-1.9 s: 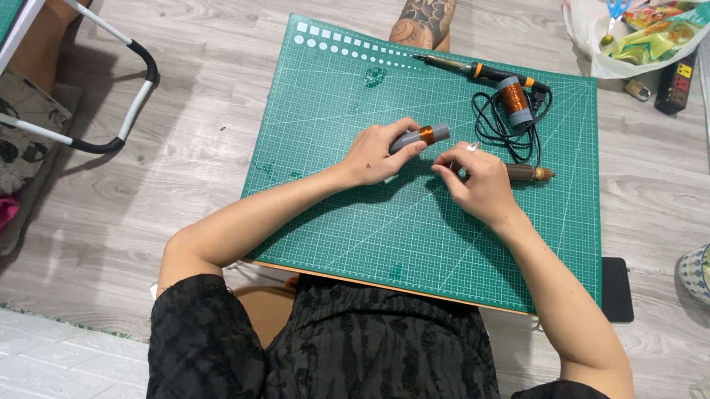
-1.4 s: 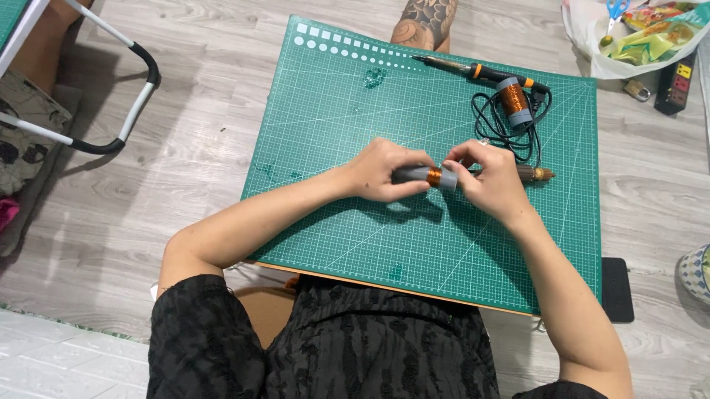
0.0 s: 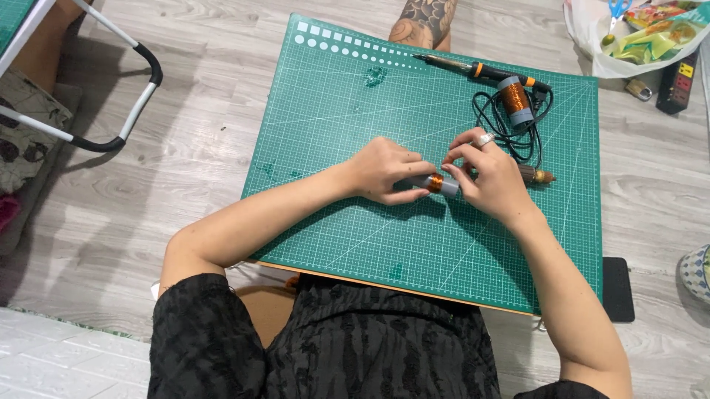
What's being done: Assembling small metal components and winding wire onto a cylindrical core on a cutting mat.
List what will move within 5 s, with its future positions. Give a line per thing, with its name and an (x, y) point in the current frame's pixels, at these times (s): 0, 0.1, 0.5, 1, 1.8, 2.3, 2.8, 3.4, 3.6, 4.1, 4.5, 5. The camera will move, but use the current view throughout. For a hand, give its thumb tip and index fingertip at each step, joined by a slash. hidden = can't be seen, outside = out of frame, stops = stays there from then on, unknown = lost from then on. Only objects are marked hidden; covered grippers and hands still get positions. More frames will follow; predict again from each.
slim gray tube with narrow copper wire coil: (430, 182) (430, 181) (431, 160) (425, 138) (434, 175) (429, 153) (425, 142) (430, 166) (434, 181) (428, 159) (423, 135) (429, 138)
left hand: (428, 191)/(432, 174) (428, 188)/(431, 171) (427, 167)/(429, 147) (426, 149)/(420, 134) (431, 180)/(433, 164) (425, 161)/(426, 141) (426, 151)/(427, 133) (430, 173)/(439, 154) (431, 188)/(437, 171) (425, 166)/(430, 144) (424, 145)/(420, 129) (428, 145)/(437, 119)
right hand: (450, 163)/(450, 164) (449, 163)/(451, 165) (444, 162)/(447, 164) (436, 165)/(438, 167) (452, 159)/(452, 158) (443, 162)/(441, 162) (443, 162)/(436, 160) (452, 153)/(446, 151) (452, 150)/(450, 149) (442, 159)/(443, 159) (449, 154)/(444, 155) (441, 159)/(437, 154)

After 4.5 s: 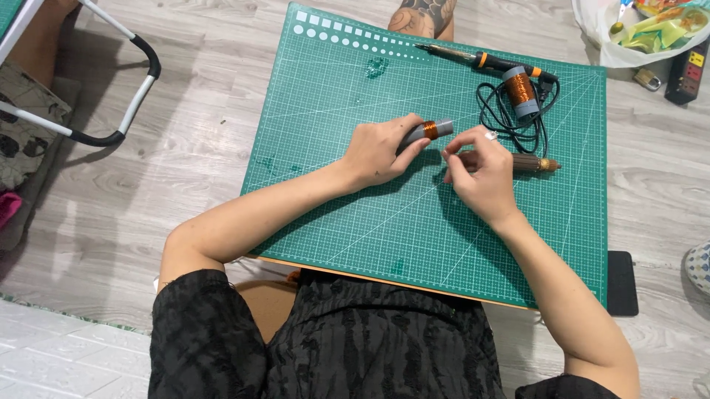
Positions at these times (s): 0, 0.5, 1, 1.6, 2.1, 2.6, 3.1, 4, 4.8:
slim gray tube with narrow copper wire coil: (425, 131) (431, 134) (433, 139) (433, 163) (438, 169) (434, 142) (440, 175) (434, 150) (431, 149)
left hand: (427, 141)/(422, 125) (430, 141)/(440, 114) (430, 148)/(442, 121) (432, 170)/(452, 145) (433, 171)/(457, 153) (431, 151)/(444, 125) (435, 181)/(456, 163) (428, 158)/(444, 131) (430, 156)/(442, 130)
right hand: (451, 150)/(446, 151) (443, 156)/(439, 150) (438, 160)/(434, 156) (448, 160)/(442, 158) (454, 154)/(454, 153) (447, 158)/(439, 158) (457, 150)/(452, 150) (451, 153)/(448, 151) (449, 154)/(445, 151)

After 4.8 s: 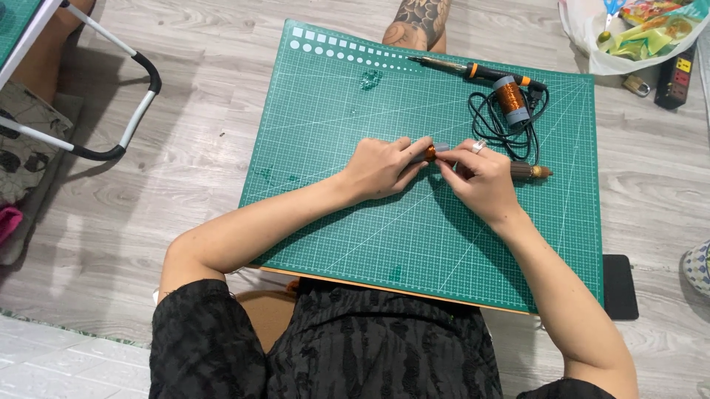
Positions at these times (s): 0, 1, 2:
slim gray tube with narrow copper wire coil: (425, 154) (422, 143) (431, 175)
left hand: (423, 161)/(435, 135) (422, 154)/(426, 129) (426, 182)/(427, 164)

